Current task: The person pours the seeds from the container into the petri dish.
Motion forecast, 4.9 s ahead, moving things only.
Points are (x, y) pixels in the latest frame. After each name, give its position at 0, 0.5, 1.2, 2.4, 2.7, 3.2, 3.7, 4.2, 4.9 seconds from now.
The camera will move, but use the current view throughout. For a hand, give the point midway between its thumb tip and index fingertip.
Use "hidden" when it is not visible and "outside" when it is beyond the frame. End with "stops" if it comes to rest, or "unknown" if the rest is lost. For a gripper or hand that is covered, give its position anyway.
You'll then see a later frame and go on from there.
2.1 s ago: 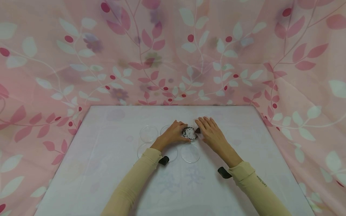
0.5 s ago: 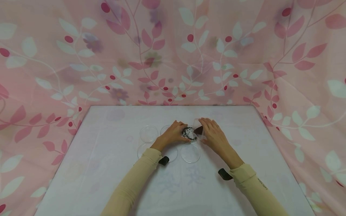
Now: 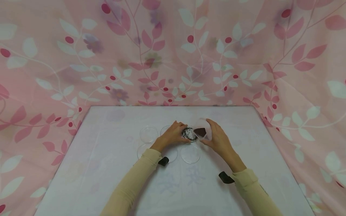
translucent square seed container: (202, 129) (205, 129) (212, 132) (208, 130) (205, 128) (196, 126) (186, 126) (180, 127) (178, 127)
left hand: (188, 134) (181, 131) (167, 134) stops
right hand: (203, 131) (206, 130) (212, 133) (209, 131) (205, 129) (197, 126) (186, 127) (182, 128) (178, 129)

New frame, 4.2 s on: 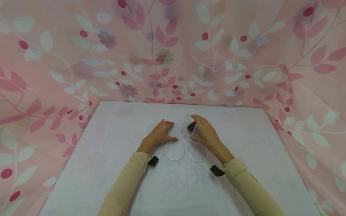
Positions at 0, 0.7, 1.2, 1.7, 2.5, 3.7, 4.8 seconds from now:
right hand: (190, 127) (186, 128) (185, 129) (185, 128) stops

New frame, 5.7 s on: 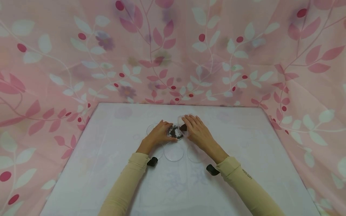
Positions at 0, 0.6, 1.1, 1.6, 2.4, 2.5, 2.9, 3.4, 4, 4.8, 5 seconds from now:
translucent square seed container: (184, 125) (185, 125) (186, 124) (187, 124) (189, 124) (189, 125) (190, 124) (189, 124) (178, 122) (166, 123) (165, 123)
left hand: (174, 133) (174, 133) (172, 131) (158, 130) (153, 133) stops

